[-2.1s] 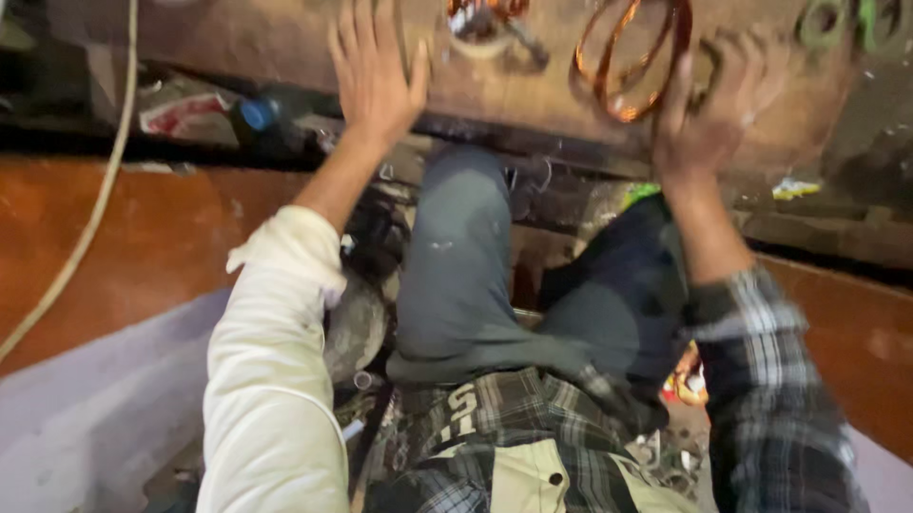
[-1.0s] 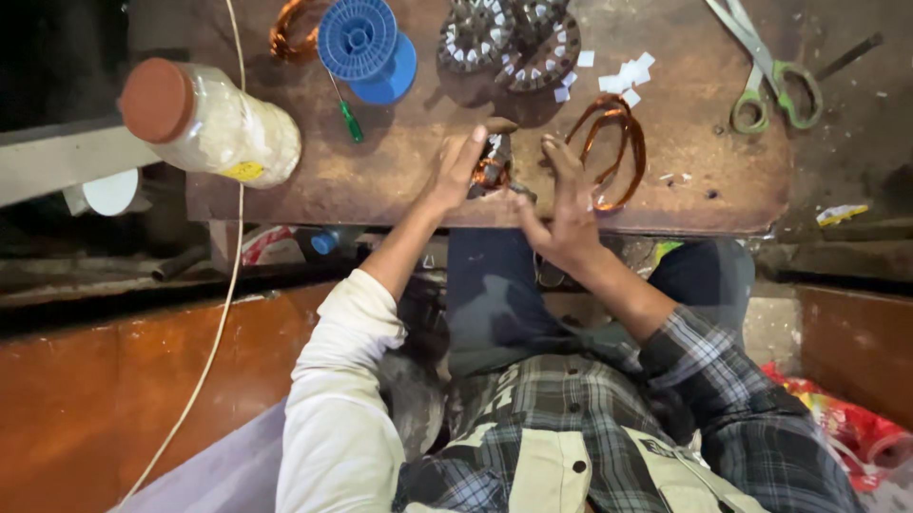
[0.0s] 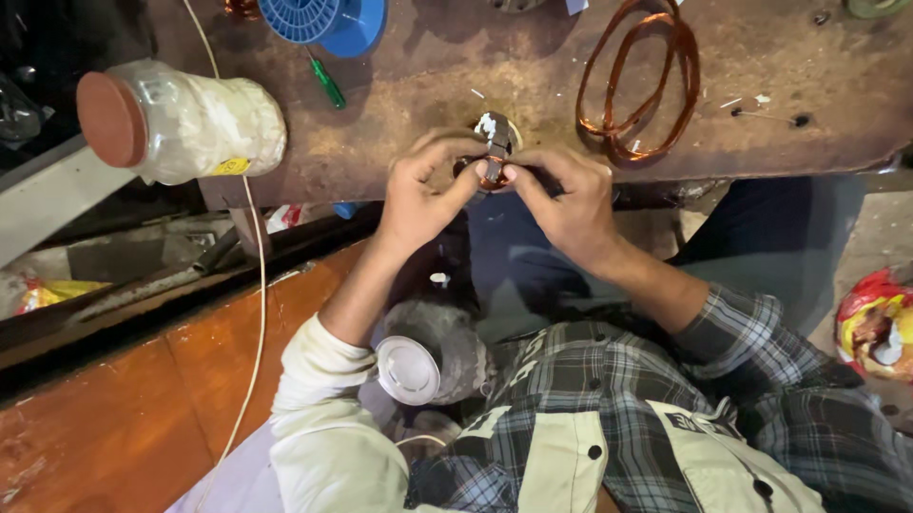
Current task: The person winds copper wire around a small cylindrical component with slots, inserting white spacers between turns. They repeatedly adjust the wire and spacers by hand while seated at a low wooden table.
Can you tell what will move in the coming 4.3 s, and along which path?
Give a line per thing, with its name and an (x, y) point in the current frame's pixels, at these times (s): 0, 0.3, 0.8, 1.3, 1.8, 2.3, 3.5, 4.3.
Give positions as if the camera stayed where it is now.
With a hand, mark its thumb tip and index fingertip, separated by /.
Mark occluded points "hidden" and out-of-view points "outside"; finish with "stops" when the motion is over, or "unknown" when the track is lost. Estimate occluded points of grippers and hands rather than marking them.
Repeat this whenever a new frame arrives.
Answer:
slotted motor stator with copper winding and shaft: (494, 151) (490, 154) (489, 156) (492, 162) (492, 162) (490, 168) stops
left hand: (480, 166)/(480, 147) (478, 166)/(484, 152) (472, 163)/(475, 109) (476, 162)/(499, 113) (479, 162)/(502, 115) stops
right hand: (513, 169)/(516, 155) (510, 172)/(515, 160) (505, 176)/(510, 160) (506, 176)/(514, 166) (496, 187)/(507, 177) (508, 193)/(510, 180) (502, 193)/(507, 174) (504, 195)/(506, 172)

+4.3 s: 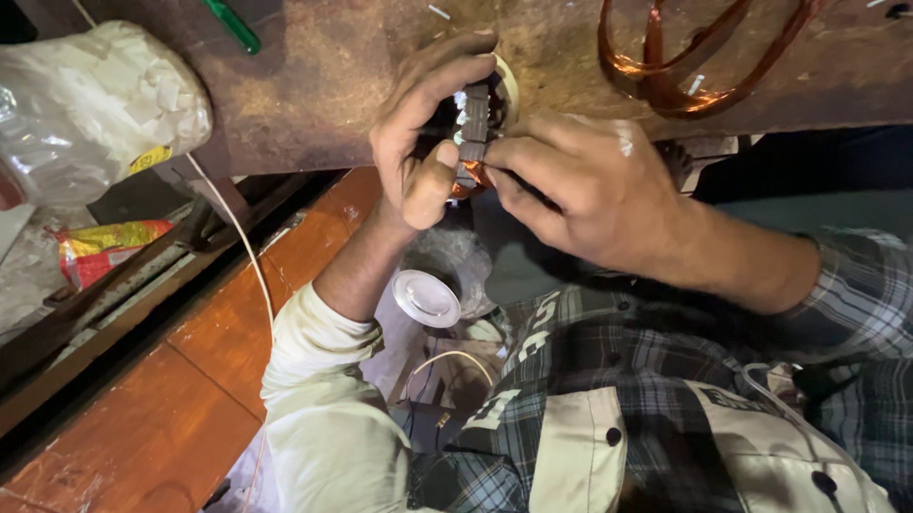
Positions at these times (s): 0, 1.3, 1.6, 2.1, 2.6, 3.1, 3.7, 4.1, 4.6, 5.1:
slotted motor stator with copper winding and shaft: (472, 140) (477, 106) (473, 105) (478, 110) (471, 116) (479, 138) (458, 129) (465, 134) stops
left hand: (453, 148)/(481, 61) (480, 109)/(489, 36) (483, 114)/(490, 29) (459, 105)/(471, 34) (464, 124)/(466, 51) (471, 144)/(476, 124) (432, 121)/(430, 104) (428, 135)/(435, 117) (426, 135)/(425, 117) (429, 154)/(435, 144)
right hand: (494, 184)/(493, 155) (517, 131)/(526, 111) (513, 130)/(516, 121) (511, 137)/(516, 116) (498, 131)/(505, 119) (498, 138)/(504, 122) (482, 140)/(490, 125) (493, 144)/(498, 134) (494, 142)/(495, 130) (490, 136)/(505, 121)

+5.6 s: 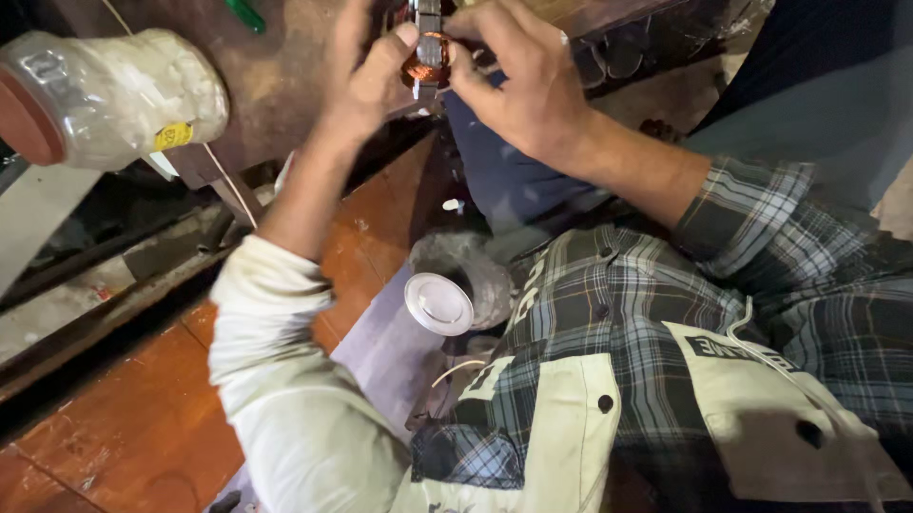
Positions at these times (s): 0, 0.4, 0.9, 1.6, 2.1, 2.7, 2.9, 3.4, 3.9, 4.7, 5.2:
slotted motor stator with copper winding and shaft: (429, 40) (432, 44) (436, 42) (441, 39) (439, 36) (440, 40) (440, 37) (430, 43) (434, 26) (444, 22) (445, 25)
left hand: (404, 34)/outside (411, 41)/outside (414, 39)/(419, 6) (419, 27)/outside (418, 46)/(415, 19) (417, 37)/(410, 20) (420, 49)/(413, 30) (416, 63)/(401, 48) (422, 36)/outside (430, 37)/outside (428, 32)/outside
right hand: (456, 54)/(461, 33) (452, 54)/(459, 38) (462, 51)/(469, 33) (460, 53)/(468, 34) (474, 34)/(464, 30) (468, 30)/(458, 21) (463, 33)/(461, 19) (452, 47)/(445, 16) (465, 36)/(476, 22) (462, 37)/(467, 18) (470, 43)/(467, 22)

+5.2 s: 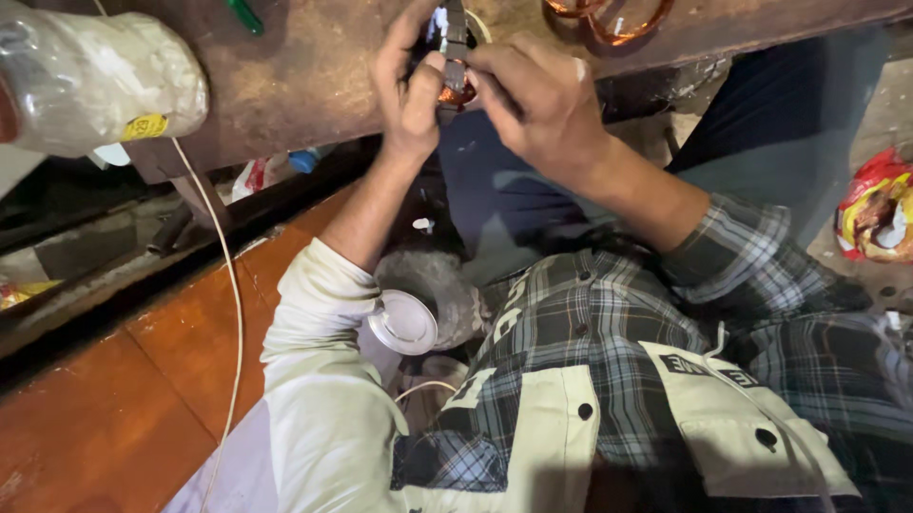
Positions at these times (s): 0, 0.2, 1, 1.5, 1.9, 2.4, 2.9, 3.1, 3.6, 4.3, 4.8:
slotted motor stator with copper winding and shaft: (454, 57) (453, 62) (450, 64) (448, 64) (450, 69) (446, 74) (447, 74) (451, 77) (455, 79) stops
left hand: (434, 60)/outside (419, 70)/(424, 16) (429, 66)/(432, 41) (425, 77)/(432, 49) (423, 76)/(427, 63) (428, 67)/(416, 30) (425, 77)/(433, 33) (427, 79)/(428, 38) (432, 87)/(437, 31) (437, 88)/(435, 32) (441, 86)/(440, 28)

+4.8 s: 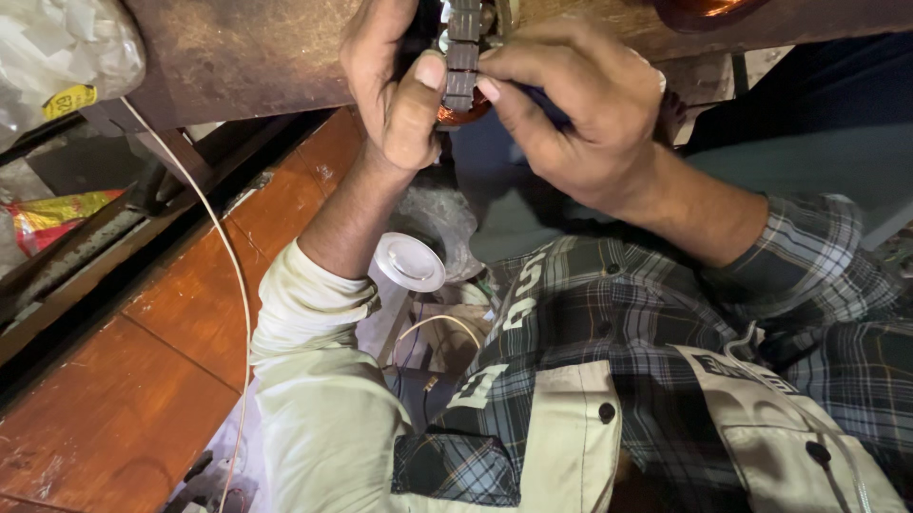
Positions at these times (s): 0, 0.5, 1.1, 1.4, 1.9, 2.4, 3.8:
left hand: (439, 67)/outside (436, 71)/outside (430, 71)/outside (438, 67)/outside (430, 62)/outside (441, 61)/outside (440, 55)/(442, 16)
right hand: (491, 84)/(496, 63) (494, 74)/(505, 63) (500, 75)/(499, 58) (502, 79)/(501, 63) (504, 74)/(503, 57) (502, 79)/(505, 62) (508, 74)/(501, 59)

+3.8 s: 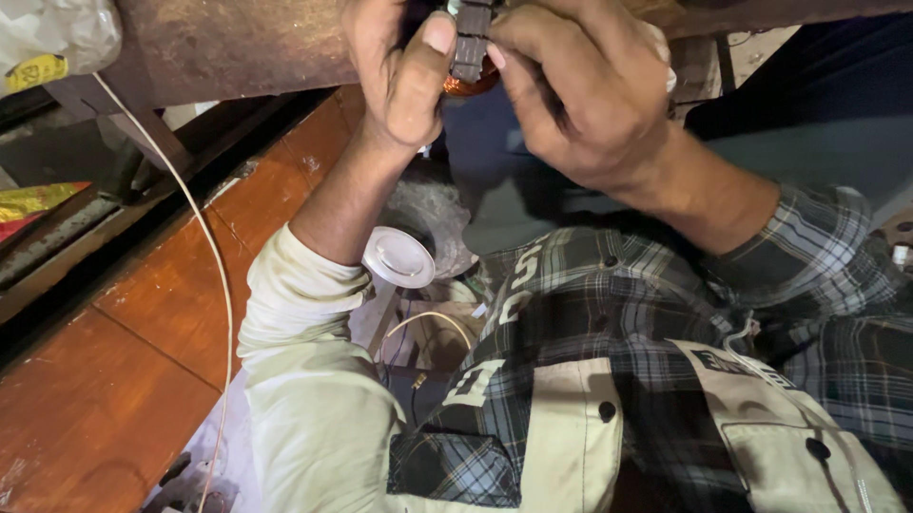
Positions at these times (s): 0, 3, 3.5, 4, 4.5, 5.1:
slotted motor stator with copper winding and shaft: (471, 34) outside stops
left hand: (442, 31)/outside (412, 21)/outside (418, 5)/outside (408, 10)/outside outside outside

